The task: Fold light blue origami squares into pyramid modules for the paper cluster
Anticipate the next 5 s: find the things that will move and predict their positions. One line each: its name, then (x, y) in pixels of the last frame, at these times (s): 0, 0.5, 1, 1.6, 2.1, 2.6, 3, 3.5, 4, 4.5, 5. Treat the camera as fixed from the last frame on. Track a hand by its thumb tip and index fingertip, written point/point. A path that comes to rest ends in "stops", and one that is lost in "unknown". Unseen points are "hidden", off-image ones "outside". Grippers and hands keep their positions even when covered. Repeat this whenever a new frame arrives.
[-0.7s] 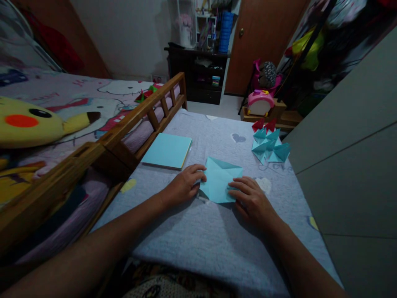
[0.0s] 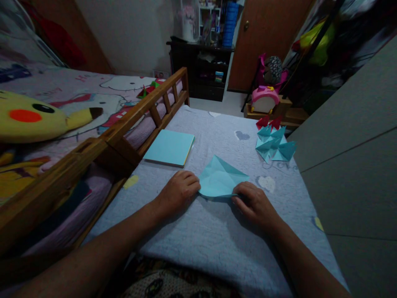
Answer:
left hand: (199, 189)/(198, 194) (198, 192)/(198, 191) (199, 188)/(197, 190) (213, 208)/(221, 200) (213, 227)/(217, 200) stops
right hand: (235, 197)/(235, 200) (235, 191)/(238, 198) (234, 188)/(234, 181) (232, 188)/(234, 181) (232, 188)/(234, 181) (232, 187)/(233, 182) (233, 187)/(233, 188) (233, 186)/(233, 187) (233, 187)/(233, 186) (232, 187)/(229, 191) (220, 201)/(217, 195)

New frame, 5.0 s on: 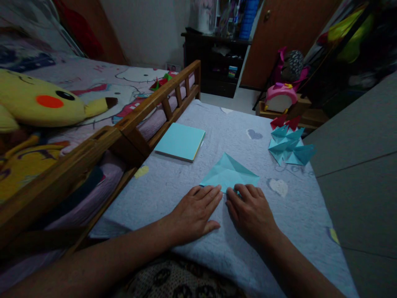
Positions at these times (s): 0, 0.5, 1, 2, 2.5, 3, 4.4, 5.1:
left hand: (218, 223)/(223, 196) (207, 206)/(214, 191) (204, 190)/(205, 190) (203, 184)/(201, 186) (202, 184)/(201, 186) (197, 183)/(198, 186) (199, 211)/(199, 186) (204, 214)/(205, 189)
right hand: (228, 200)/(226, 193) (220, 208)/(217, 191) (221, 208)/(218, 192) (215, 213)/(214, 190) (214, 218)/(211, 192) (210, 214)/(210, 189) (209, 215)/(210, 189) (218, 216)/(218, 192)

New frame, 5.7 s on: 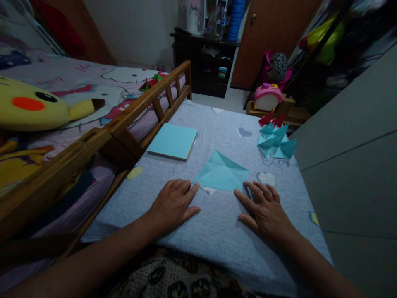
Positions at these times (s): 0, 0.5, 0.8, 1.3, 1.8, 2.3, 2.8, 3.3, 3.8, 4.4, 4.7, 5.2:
left hand: (197, 206)/(198, 186) (195, 204)/(199, 187) (201, 196)/(211, 176) (208, 187)/(215, 188) (199, 184)/(202, 187) (203, 190)/(206, 190) (200, 189)/(202, 191) (197, 186)/(199, 187) (199, 187)/(199, 189) (199, 187)/(203, 186) (200, 184)/(200, 186) (196, 182)/(195, 184)
right hand: (238, 213)/(235, 193) (243, 196)/(243, 191) (238, 191)/(237, 192) (235, 196)/(231, 181) (242, 195)/(236, 192) (236, 200)/(230, 198) (234, 200)/(231, 200) (235, 204)/(232, 203) (231, 201)/(229, 203) (233, 192)/(230, 194) (234, 188)/(233, 193) (231, 181)/(233, 184)

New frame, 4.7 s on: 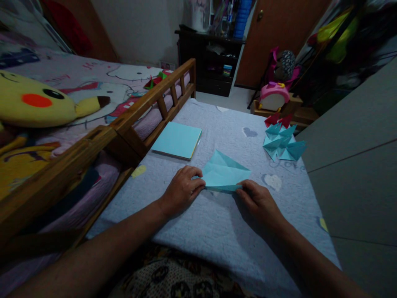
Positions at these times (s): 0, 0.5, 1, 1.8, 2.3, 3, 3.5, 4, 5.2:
left hand: (204, 184)/(204, 186) (200, 182)/(199, 184) (202, 185)/(208, 180) (216, 220)/(220, 194) (212, 224)/(217, 196) (211, 224)/(217, 196) (215, 221)/(219, 192) (216, 226)/(221, 193) (216, 224)/(221, 193)
right hand: (239, 190)/(238, 194) (236, 182)/(238, 185) (236, 182)/(236, 174) (236, 183)/(235, 175) (235, 183)/(235, 176) (235, 183)/(237, 175) stops

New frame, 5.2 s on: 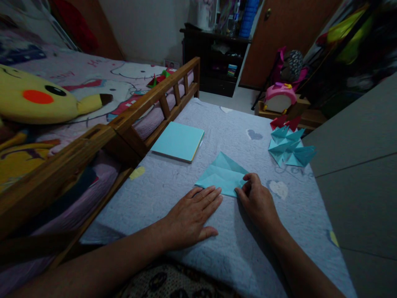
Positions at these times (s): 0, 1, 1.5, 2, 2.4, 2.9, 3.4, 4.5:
left hand: (217, 233)/(223, 200) (215, 231)/(222, 198) (215, 229)/(221, 198) (215, 228)/(222, 196) (217, 228)/(221, 195) (208, 209)/(213, 192) (200, 194)/(206, 184) (196, 181)/(196, 184)
right hand: (240, 188)/(242, 181) (240, 188)/(241, 183) (240, 188)/(241, 186) (239, 188)/(237, 189) (225, 199)/(218, 194) (223, 200)/(218, 190) (214, 210)/(212, 189) (209, 214)/(209, 190)

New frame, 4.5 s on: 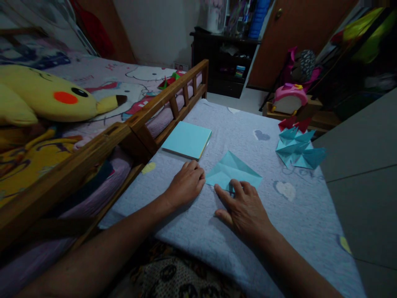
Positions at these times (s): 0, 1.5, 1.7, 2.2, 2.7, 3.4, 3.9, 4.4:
left hand: (203, 178)/(203, 181) (200, 206)/(206, 181) (195, 201)/(199, 176) (203, 207)/(207, 183) (200, 203)/(199, 175) (206, 210)/(211, 186) (203, 206)/(210, 187) (225, 193)/(235, 173)
right hand: (215, 210)/(216, 187) (217, 210)/(216, 187) (217, 210)/(216, 187) (217, 210)/(216, 187) (217, 209)/(216, 187) (227, 213)/(227, 190) (253, 222)/(251, 200) (247, 195)/(248, 189)

